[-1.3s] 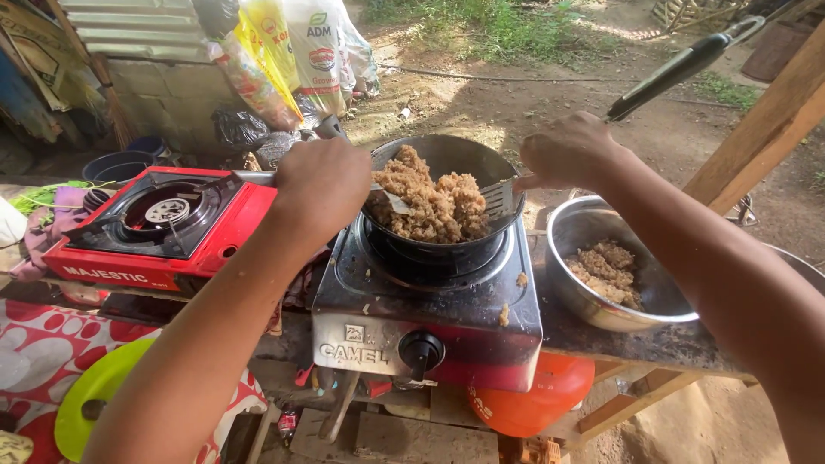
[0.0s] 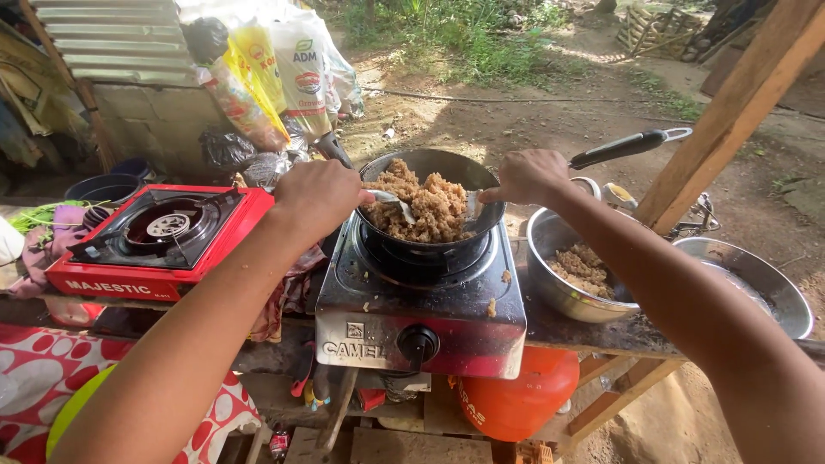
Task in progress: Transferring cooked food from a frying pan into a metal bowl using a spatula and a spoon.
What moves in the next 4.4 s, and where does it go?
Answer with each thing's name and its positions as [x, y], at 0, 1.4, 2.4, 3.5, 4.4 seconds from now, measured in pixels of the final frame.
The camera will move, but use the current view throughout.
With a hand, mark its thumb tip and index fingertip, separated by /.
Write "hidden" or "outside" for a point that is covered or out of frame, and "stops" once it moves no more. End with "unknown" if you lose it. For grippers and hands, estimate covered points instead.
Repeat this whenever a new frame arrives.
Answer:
slotted spatula with black handle: [583, 160] [699, 138] [785, 310] [773, 299] [727, 325]
small metal serving spatula: [385, 198] [451, 117] hidden hidden [595, 260]
clump of brown cooked food: [437, 206] [522, 161] [715, 246] [729, 287] [729, 287]
left hand: [374, 202]/[337, 199] [437, 135]/[387, 122] [557, 238]/[544, 232] [568, 238]/[552, 238] [565, 283]/[560, 277]
right hand: [481, 201]/[524, 190] [556, 157]/[606, 161] [689, 244]/[702, 270] [681, 244]/[688, 273] [664, 256]/[661, 257]

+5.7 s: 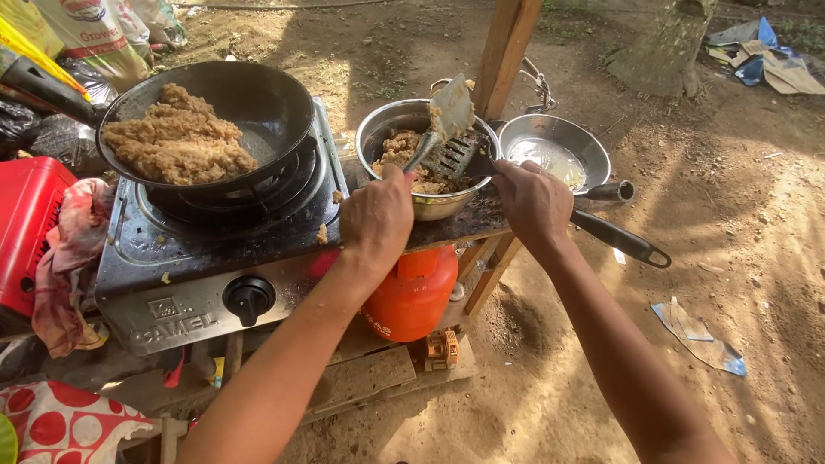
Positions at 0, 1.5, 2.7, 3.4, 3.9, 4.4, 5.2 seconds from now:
slotted spatula with black handle: [577, 219] [557, 165] [551, 206] [547, 202] [571, 198] [588, 201] [387, 130]
small metal serving spatula: [424, 147] [431, 177] [404, 156] [402, 184] [384, 167] [397, 157] [74, 151]
left hand: [409, 176]/[398, 196] [410, 203]/[398, 208] [388, 187]/[380, 202] [380, 227]/[368, 213] [365, 209]/[353, 211] [380, 181]/[375, 188] [48, 190]/[34, 203]
right hand: [495, 173]/[497, 163] [492, 133]/[498, 147] [485, 151]/[491, 175] [480, 158]/[478, 164] [498, 154]/[494, 155] [502, 154]/[490, 147] [266, 128]/[271, 149]

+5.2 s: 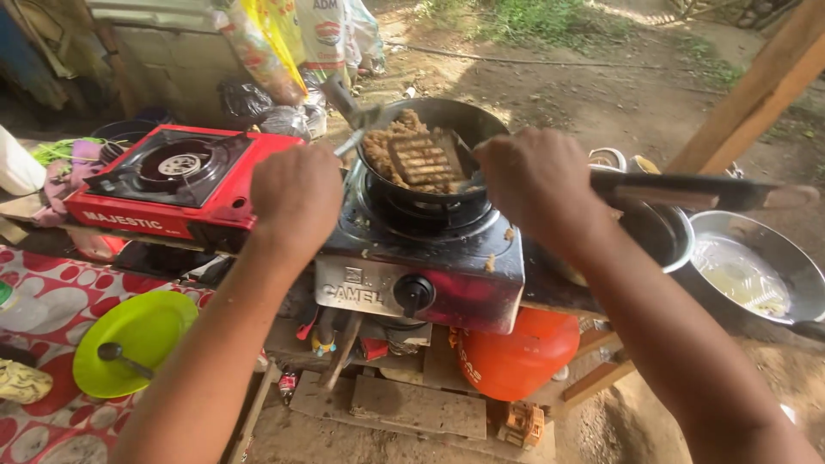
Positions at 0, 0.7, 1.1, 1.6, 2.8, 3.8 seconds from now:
slotted spatula with black handle: [606, 183] [564, 216] [594, 197] [596, 183] [595, 84] [571, 95]
small metal serving spatula: [353, 137] [383, 146] [376, 148] [373, 149] [392, 136] [358, 146]
left hand: [329, 160]/[316, 166] [365, 155]/[359, 172] [354, 162]/[346, 177] [340, 165]/[340, 172] [357, 152]/[351, 158] [316, 166]/[316, 173]
right hand: [495, 154]/[488, 171] [478, 184]/[480, 173] [509, 161]/[511, 153] [506, 138]/[516, 161] [507, 109]/[509, 111] [502, 87]/[485, 92]

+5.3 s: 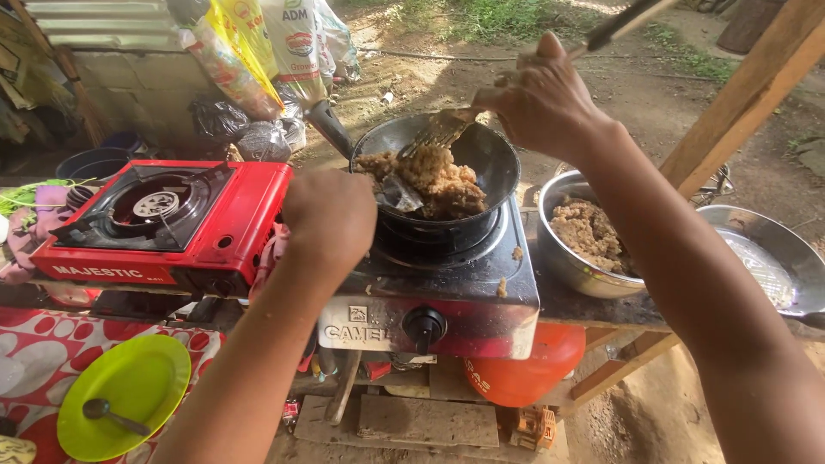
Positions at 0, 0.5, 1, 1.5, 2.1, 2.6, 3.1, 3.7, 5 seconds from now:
slotted spatula with black handle: [583, 48] [684, 135] [629, 148] [613, 191] [532, 67] [568, 38] [607, 165] [620, 145] [703, 154]
small metal serving spatula: [389, 196] [390, 163] [395, 176] [416, 183] [397, 176] [399, 161] [407, 158] [418, 154] [465, 120]
clump of brown cooked food: hidden hidden hidden hidden hidden [443, 188] [437, 182] [445, 159] [505, 120]
left hand: [350, 201]/[346, 210] [335, 155]/[323, 146] [338, 186]/[335, 188] [368, 191]/[370, 196] [357, 183]/[353, 187] [361, 173]/[353, 172] [376, 180]/[375, 187] [378, 164]/[376, 174] [422, 127]/[419, 146]
right hand: [497, 94]/[475, 103] [553, 155]/[534, 155] [524, 128]/[549, 148] [516, 157]/[532, 156] [506, 119]/[515, 114] [535, 152]/[540, 142] [497, 199]/[525, 200] [502, 172]/[527, 148] [555, 146]/[583, 132]

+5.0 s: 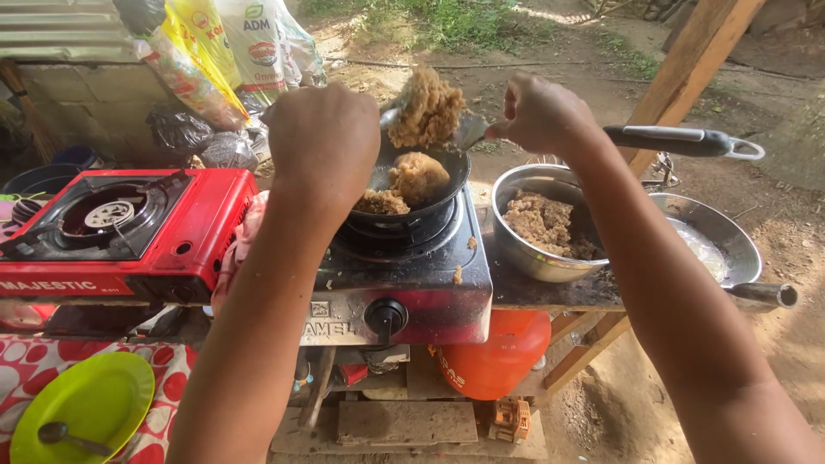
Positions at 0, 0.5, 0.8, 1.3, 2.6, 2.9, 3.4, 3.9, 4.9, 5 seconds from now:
slotted spatula with black handle: [614, 135] [648, 133] [766, 143] [753, 227] [661, 211] [656, 217] [647, 210] [619, 162] [508, 158] [494, 190]
small metal serving spatula: [391, 111] [409, 93] [508, 102] [560, 214] [575, 220] [581, 230] [578, 217] [331, 172] [292, 154] [290, 155]
clump of brown cooked food: [427, 110] [447, 94] [549, 100] [605, 218] [630, 252] [630, 252] [630, 252] hidden hidden hidden
clump of brown cooked food: [418, 178] [418, 178] [418, 178] [418, 178] [418, 178] [418, 178] [418, 178] [418, 178] [418, 178] [381, 180]
left hand: [350, 119]/[349, 137] [366, 117]/[360, 135] [461, 98]/[458, 117] [524, 220]/[519, 219] [553, 234]/[534, 243] [561, 246]/[543, 270] [557, 242]/[546, 274] [331, 198]/[312, 206] [273, 185]/[267, 194] [281, 179]/[266, 189]
right hand: [486, 135]/[512, 122] [506, 127]/[534, 118] [598, 133]/[636, 112] [654, 202]/[667, 222] [676, 234]/[686, 236] [666, 243]/[670, 241] [659, 238]/[655, 226] [505, 167]/[485, 170] [426, 147]/[439, 163] [415, 158]/[428, 178]

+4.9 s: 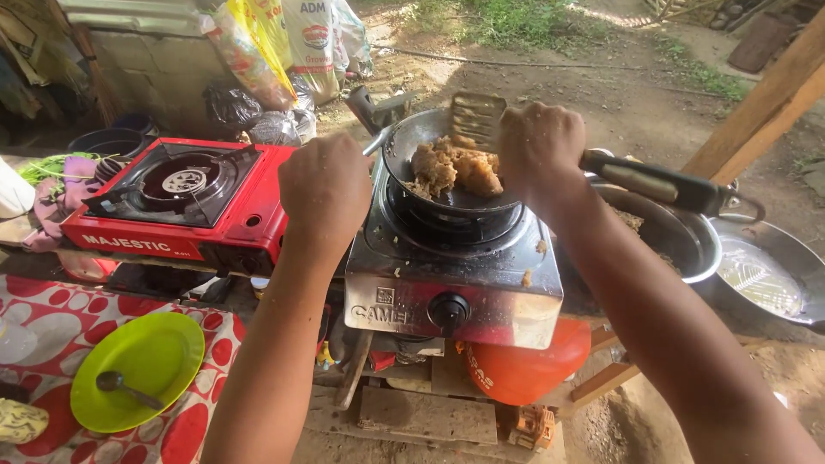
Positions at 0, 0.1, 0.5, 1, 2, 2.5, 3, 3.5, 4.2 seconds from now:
slotted spatula with black handle: [593, 161] [572, 193] [574, 209] [598, 197] [621, 88] [607, 73] [625, 94] [609, 106] [676, 153]
small metal serving spatula: [378, 137] [375, 137] [380, 142] [392, 162] [404, 156] [425, 178] [414, 170] [415, 175] [470, 133]
clump of brown cooked food: [454, 169] [439, 173] [473, 158] [451, 180] [462, 171] [459, 185] [449, 171] [448, 177] [466, 138]
left hand: [356, 165]/[348, 173] [364, 160]/[348, 169] [359, 161]/[348, 168] [382, 172]/[362, 176] [374, 176]/[374, 182] [391, 190]/[385, 187] [405, 181]/[383, 188] [399, 192]/[376, 209] [460, 156]/[428, 168]
right hand: [506, 142]/[517, 160] [492, 153]/[503, 174] [491, 172]/[505, 192] [508, 170]/[519, 189] [526, 111]/[547, 125] [546, 140]/[565, 133] [527, 147]/[546, 148] [514, 190]/[535, 190] [529, 161]/[546, 169]

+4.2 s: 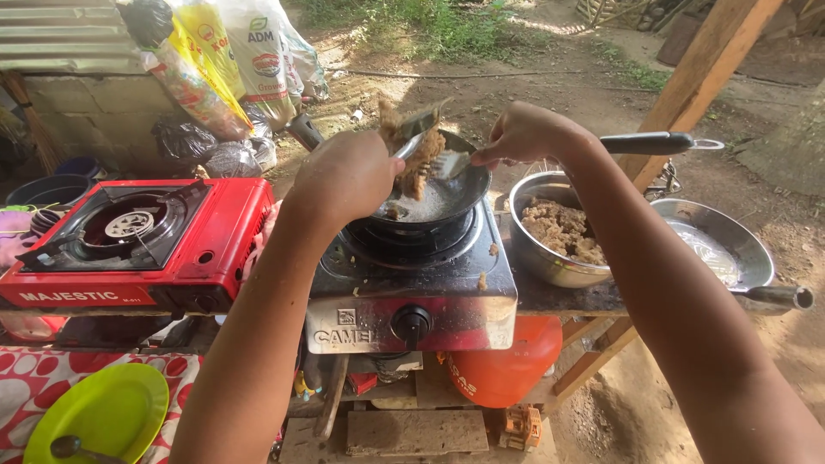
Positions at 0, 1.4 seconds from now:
slotted spatula with black handle: [606, 144] [779, 236]
small metal serving spatula: [409, 144] [583, 197]
clump of brown cooked food: [412, 148] [626, 219]
left hand: [401, 168]/[373, 182] [579, 217]/[551, 224]
right hand: [474, 165]/[492, 170] [683, 203]/[697, 219]

